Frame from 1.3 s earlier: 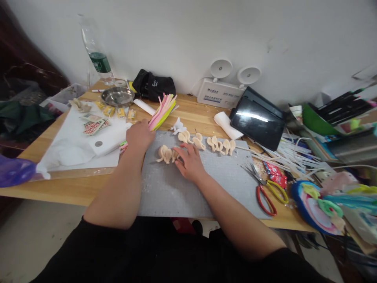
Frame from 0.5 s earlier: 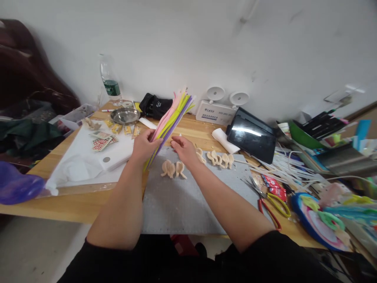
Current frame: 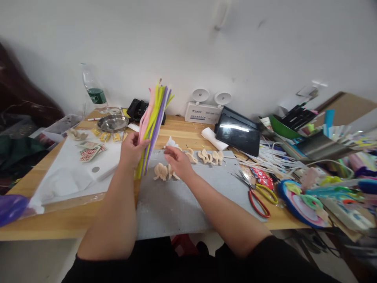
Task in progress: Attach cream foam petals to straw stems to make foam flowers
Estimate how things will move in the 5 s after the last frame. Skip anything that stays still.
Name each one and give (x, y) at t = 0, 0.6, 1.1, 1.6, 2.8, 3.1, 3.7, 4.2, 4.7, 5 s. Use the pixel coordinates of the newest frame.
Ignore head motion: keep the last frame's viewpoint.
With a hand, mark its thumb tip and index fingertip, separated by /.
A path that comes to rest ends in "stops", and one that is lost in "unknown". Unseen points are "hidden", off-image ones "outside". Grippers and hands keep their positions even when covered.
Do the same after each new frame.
bundle of colorful pipe cleaners: (151, 128) (146, 112) (137, 136) (149, 152) stops
cream pipe cleaner: hidden hidden hidden hidden (200, 197) (205, 198) outside hidden (260, 230) (255, 232)
left hand: (148, 141)/(144, 136) (162, 140)/(148, 133) (147, 146)/(135, 138) (159, 158)/(153, 151) (226, 218)/(223, 211) unknown
right hand: (165, 156)/(164, 147) (222, 198)/(216, 187) (247, 155)/(242, 155) unknown

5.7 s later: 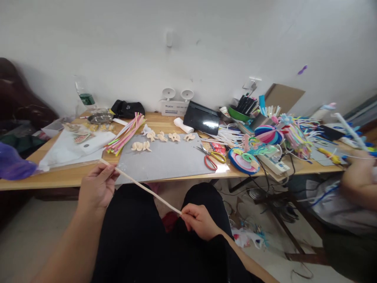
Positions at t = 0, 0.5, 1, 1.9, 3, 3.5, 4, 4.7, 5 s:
cream pipe cleaner: (143, 187) (168, 167) (170, 153) (162, 144) (160, 133) (157, 134) (152, 134) (160, 129) (162, 129)
left hand: (116, 166)/(109, 168) (138, 160)/(136, 161) (160, 138)/(159, 144) (164, 139)/(160, 142) (158, 133)/(158, 134) (155, 131)/(155, 133) (143, 125)/(142, 128) (148, 128)/(148, 130) (150, 129)/(149, 132)
right hand: (182, 215)/(181, 221) (203, 175)/(204, 177) (182, 131)/(184, 133) (162, 136)/(163, 137) (163, 140)/(158, 131) (160, 140)/(156, 138) (161, 142)/(157, 139) (174, 128)/(173, 126) (174, 126)/(174, 125)

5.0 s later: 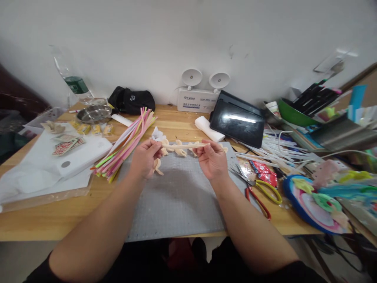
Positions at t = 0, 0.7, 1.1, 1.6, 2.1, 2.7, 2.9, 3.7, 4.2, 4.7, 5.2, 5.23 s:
cream pipe cleaner: (183, 146) (195, 172) (217, 252) outside outside (217, 256) (215, 248) outside (222, 267) (238, 224) hidden hidden
red and yellow scissors: (253, 187) (253, 187) (253, 187) (253, 187) (253, 187) (259, 191) (288, 261) outside outside (253, 216) (217, 186) (216, 186)
left hand: (161, 144)/(160, 149) (171, 163)/(170, 161) (203, 221)/(194, 185) outside outside (237, 278)/outside (232, 270)/outside outside outside (206, 248)/(203, 256) unknown
right hand: (206, 146)/(205, 142) (211, 170)/(211, 169) (244, 257)/(235, 250) outside (285, 253)/(268, 226) (262, 210)/(269, 184) outside/(271, 238) outside outside (250, 222)/(243, 215) (221, 193)/(222, 188) (222, 193)/(222, 188)

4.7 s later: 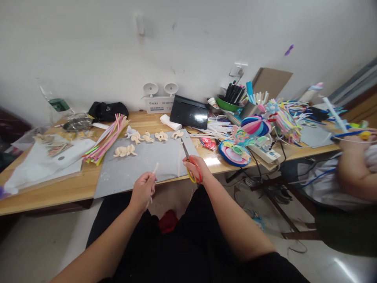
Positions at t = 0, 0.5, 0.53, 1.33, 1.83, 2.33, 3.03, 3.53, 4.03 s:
short cream pipe cleaner piece: (152, 180) (231, 181) (239, 184) (281, 237) (304, 245) (317, 267) (311, 249) (272, 218) hidden
red and yellow scissors: (190, 163) (175, 156) (174, 156) (173, 157) (173, 157) (174, 156) (173, 155) (172, 154) (182, 153)
left hand: (156, 175)/(156, 181) (232, 173)/(232, 180) (242, 176)/(241, 182) (298, 259)/(322, 257) (305, 250)/(332, 253) (312, 260)/(333, 267) (303, 238)/(314, 246) (302, 234)/(306, 241) (171, 146)/(171, 144)
right hand: (183, 162)/(183, 162) (175, 157)/(177, 156) (175, 157)/(177, 156) (174, 159)/(176, 154) (173, 158)/(176, 154) (173, 158)/(176, 154) (173, 159)/(175, 154) (173, 159)/(175, 154) (181, 154)/(180, 149)

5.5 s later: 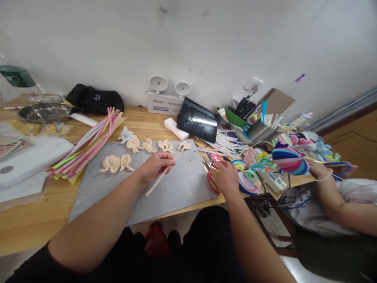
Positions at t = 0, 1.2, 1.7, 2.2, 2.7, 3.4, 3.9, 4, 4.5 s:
cream pipe cleaner: (162, 175) (163, 139) (162, 148) (163, 154) (160, 156) (166, 154) hidden hidden hidden
left hand: (175, 163)/(173, 164) (145, 138)/(151, 139) (147, 138)/(149, 141) (164, 148)/(163, 150) (164, 149)/(163, 151) (167, 148)/(167, 152) (169, 152)/(167, 157) stops
right hand: (209, 168)/(210, 161) (178, 137)/(179, 138) (178, 138)/(178, 140) (166, 145)/(166, 146) (164, 147)/(165, 145) (167, 148)/(169, 148) (168, 151)/(170, 152) stops

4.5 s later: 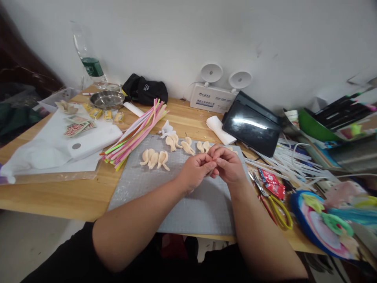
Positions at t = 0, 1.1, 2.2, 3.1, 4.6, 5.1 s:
cream pipe cleaner: hidden (202, 151) (201, 153) (199, 152) (212, 158) (210, 159)
left hand: (218, 162)/(213, 167) (207, 144)/(200, 147) (207, 144)/(200, 149) (206, 141)/(197, 149) (207, 166)/(202, 172) (212, 163)/(209, 165)
right hand: (216, 159)/(215, 160) (203, 158)/(204, 163) (203, 164)/(199, 165) (199, 162)/(198, 164) (216, 148)/(216, 152) (212, 149)/(211, 154)

